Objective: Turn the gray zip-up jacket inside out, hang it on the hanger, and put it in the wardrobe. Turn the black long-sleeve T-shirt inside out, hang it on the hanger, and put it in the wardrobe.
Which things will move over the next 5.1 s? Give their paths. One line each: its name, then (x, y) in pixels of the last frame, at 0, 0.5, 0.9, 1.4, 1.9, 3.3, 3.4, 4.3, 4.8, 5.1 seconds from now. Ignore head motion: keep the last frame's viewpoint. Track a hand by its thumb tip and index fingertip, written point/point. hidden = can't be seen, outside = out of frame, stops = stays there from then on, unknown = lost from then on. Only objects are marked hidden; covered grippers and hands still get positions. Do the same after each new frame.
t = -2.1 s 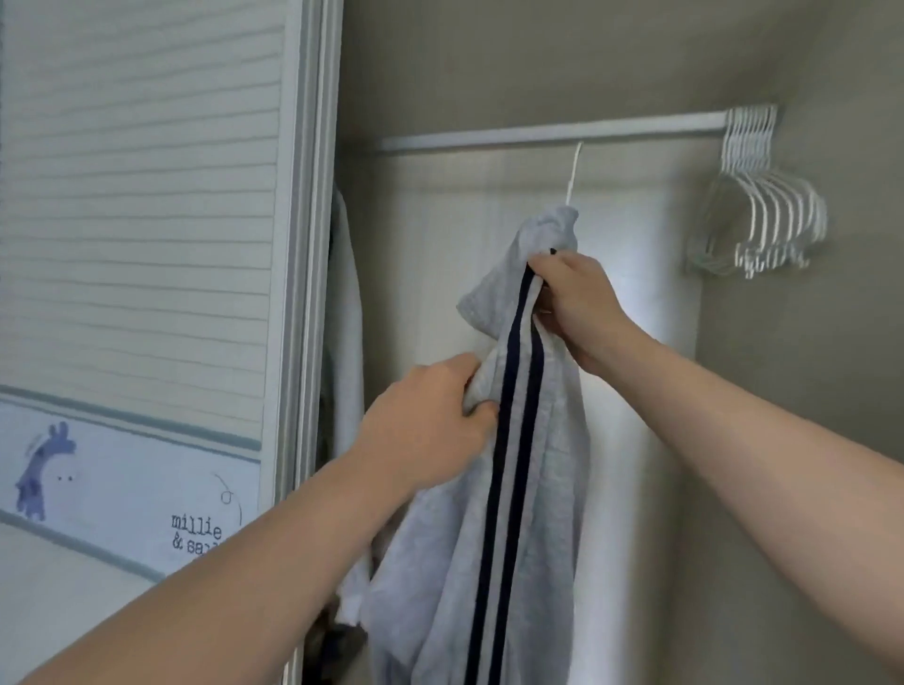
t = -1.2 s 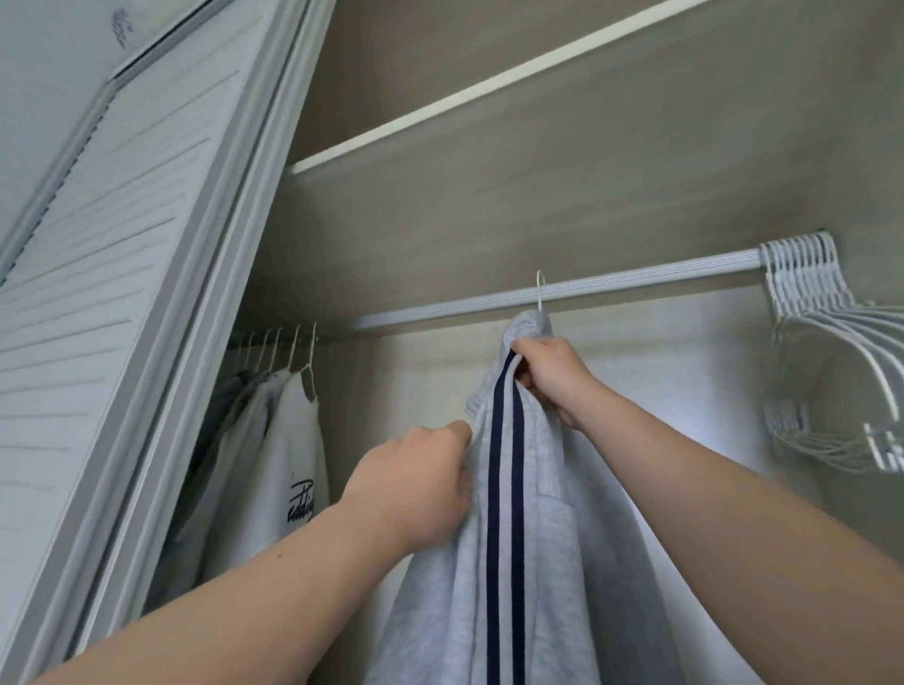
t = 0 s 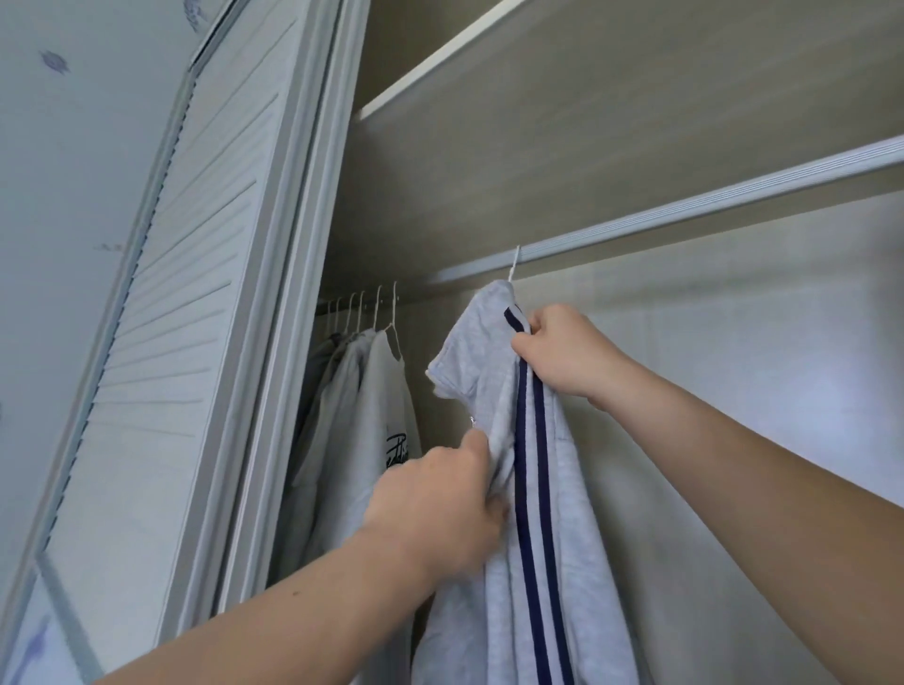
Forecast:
gray zip-up jacket with navy stripes: (525, 494) (412, 495) (401, 510) (400, 639) outside hidden hidden hidden hidden hidden
white wire hanger: (511, 274) (425, 306) (413, 315) (404, 323) hidden hidden hidden hidden hidden hidden
left hand: (502, 489)/(473, 476) (366, 483)/(372, 476) (348, 502)/(358, 486) outside/(319, 653) unknown
right hand: (523, 338)/(540, 349) (438, 375)/(439, 383) (413, 379)/(415, 391) (380, 560)/(392, 499) unknown

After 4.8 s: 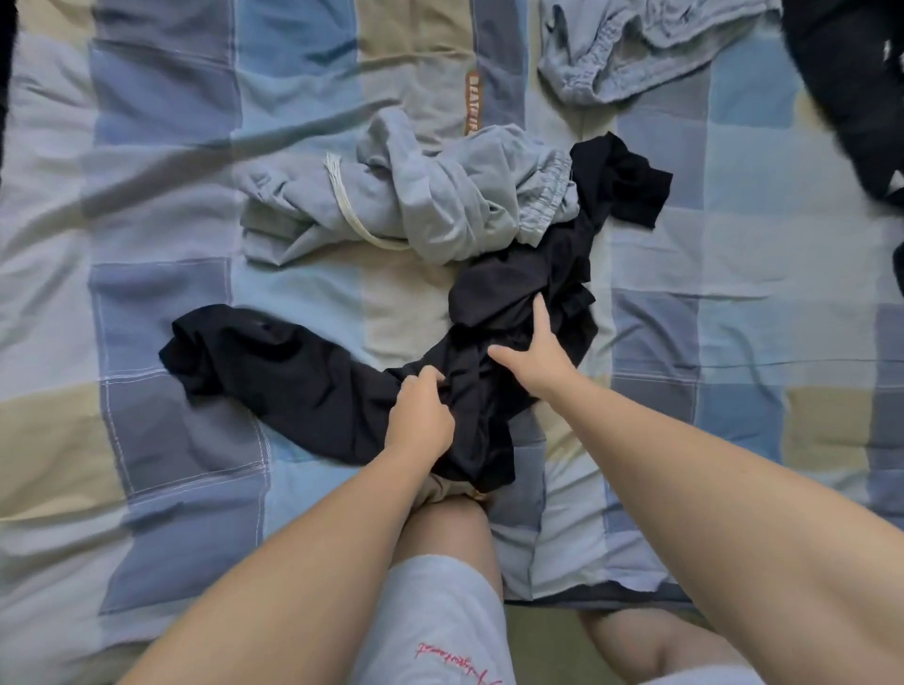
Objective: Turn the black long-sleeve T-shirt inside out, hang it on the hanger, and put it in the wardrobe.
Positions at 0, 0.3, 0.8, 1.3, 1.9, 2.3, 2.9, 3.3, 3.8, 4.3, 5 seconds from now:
black long-sleeve T-shirt: (473, 370) (486, 382) (743, 446) outside hidden hidden hidden hidden hidden hidden hidden
left hand: (438, 405)/(439, 379) (454, 432)/(450, 433) (630, 508)/(627, 524) outside unknown
right hand: (486, 345)/(536, 293) (523, 323)/(541, 336) outside outside unknown

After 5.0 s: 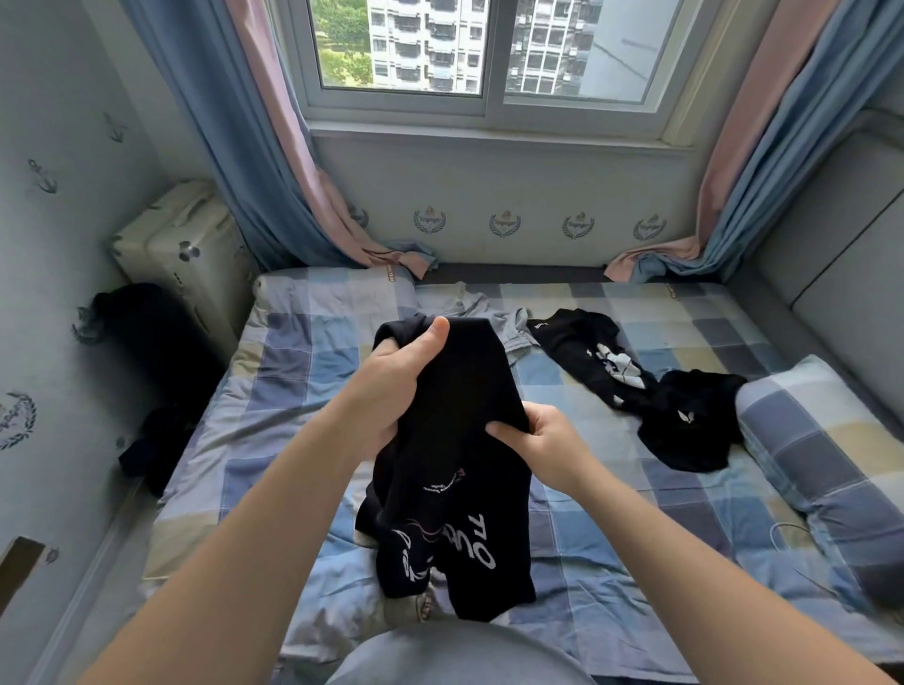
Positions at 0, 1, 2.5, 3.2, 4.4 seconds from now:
black long-sleeve T-shirt: (455, 466) (503, 480) (472, 496) (543, 452) (491, 486)
left hand: (443, 315)/(445, 330) (505, 454)/(510, 448) (431, 395)/(435, 397) (560, 552)/(539, 488) (468, 370)/(484, 373)
right hand: (484, 423)/(475, 416) (518, 335)/(516, 344) (552, 407)/(535, 403) (582, 302)/(566, 304) (529, 430)/(525, 456)

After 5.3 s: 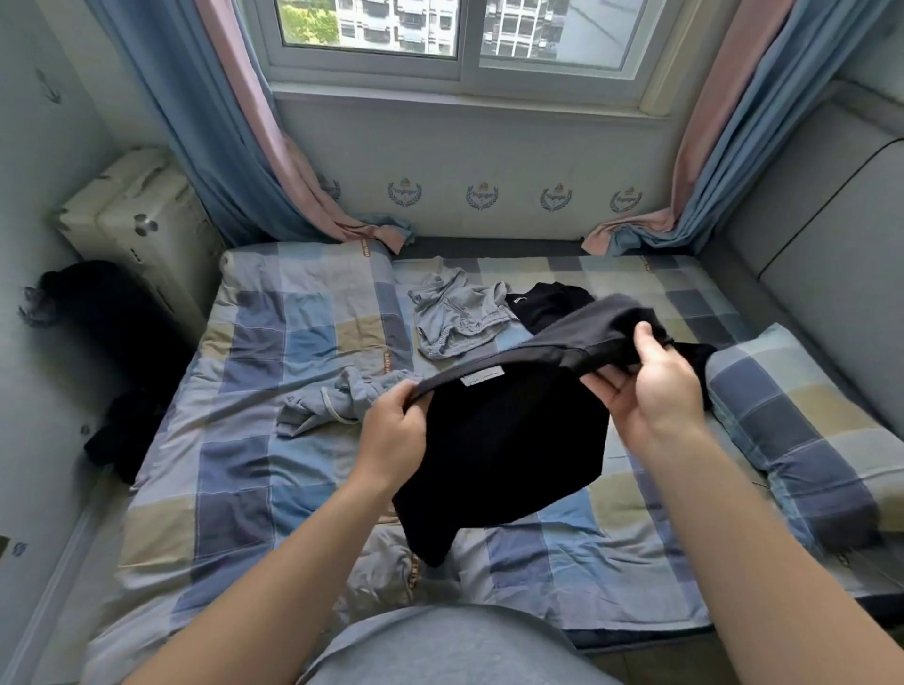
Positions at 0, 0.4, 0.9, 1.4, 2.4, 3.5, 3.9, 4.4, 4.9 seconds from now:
black long-sleeve T-shirt: (508, 438) (437, 485) (462, 489) (590, 588) hidden hidden hidden hidden hidden
left hand: (425, 395)/(430, 412) (471, 367)/(461, 389) (514, 402)/(502, 422) (593, 524)/(611, 537) unknown
right hand: (636, 325)/(618, 318) (574, 399)/(574, 387) (527, 470)/(529, 479) outside unknown

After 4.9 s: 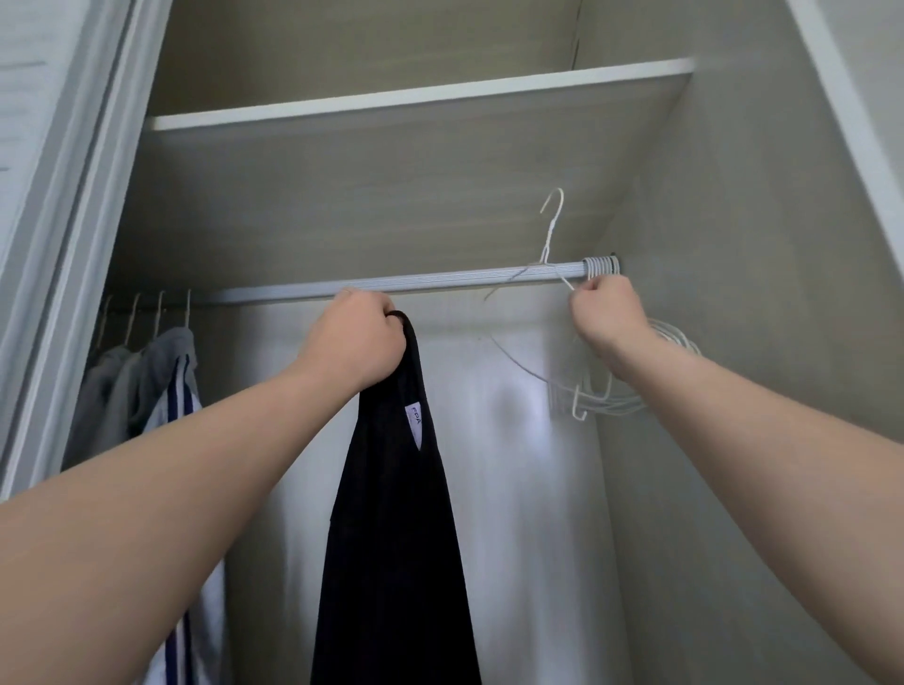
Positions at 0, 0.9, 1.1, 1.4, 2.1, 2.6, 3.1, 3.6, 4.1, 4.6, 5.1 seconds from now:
black long-sleeve T-shirt: (395, 516) outside hidden hidden hidden hidden hidden hidden hidden hidden hidden
white wire hanger: (548, 318) (480, 363) (472, 324) hidden hidden hidden hidden hidden hidden hidden hidden
left hand: (382, 312)/(391, 333) outside unknown
right hand: (582, 299)/(568, 305) (516, 241)/(490, 244) (520, 119)/(477, 112) unknown

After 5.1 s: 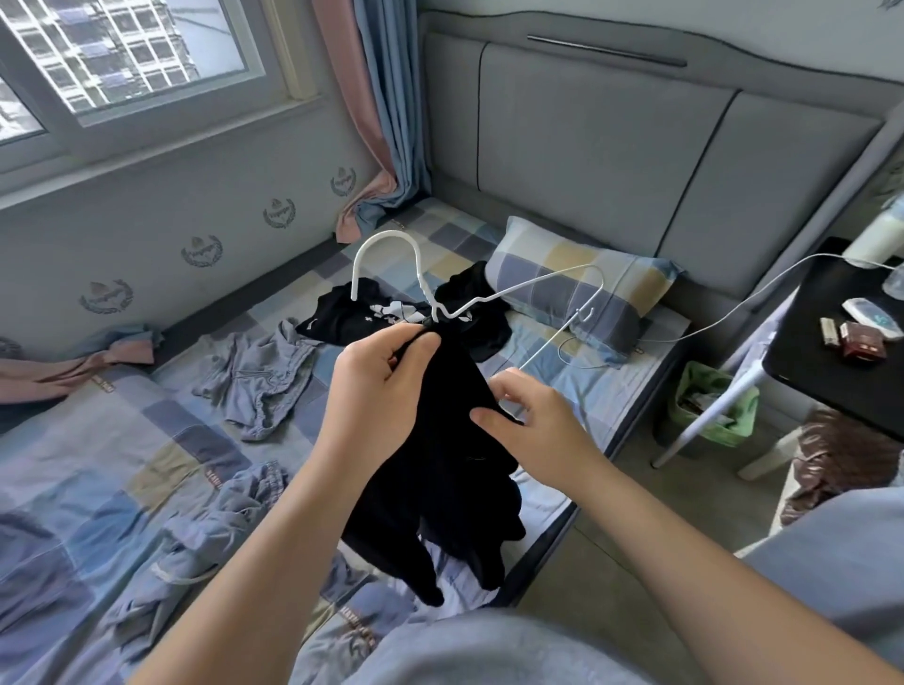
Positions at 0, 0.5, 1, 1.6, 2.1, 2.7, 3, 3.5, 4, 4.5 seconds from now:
black long-sleeve T-shirt: (441, 459) (426, 488) (420, 497) (460, 490) (472, 489) (426, 487) (447, 488) (462, 478) (431, 472) (435, 462)
white wire hanger: (449, 332) (418, 382) (434, 410) (511, 394) (511, 377) (502, 394) (479, 394) (444, 368) (405, 362) (429, 345)
left hand: (431, 336)/(430, 365) (400, 378)/(413, 382) (414, 422)/(418, 444) (358, 412)/(370, 410) (345, 439)/(343, 437) (280, 388)/(302, 378) (333, 396)/(353, 373) (326, 379)/(341, 368) (299, 392)/(312, 377) (329, 374)/(344, 359)
right hand: (474, 409)/(487, 415) (530, 444)/(527, 437) (528, 406)/(520, 409) (509, 386)/(513, 399) (517, 364)/(521, 387) (513, 382)/(515, 414) (490, 385)/(493, 416) (545, 425)/(537, 415) (581, 378)/(584, 380) (603, 391)/(605, 367)

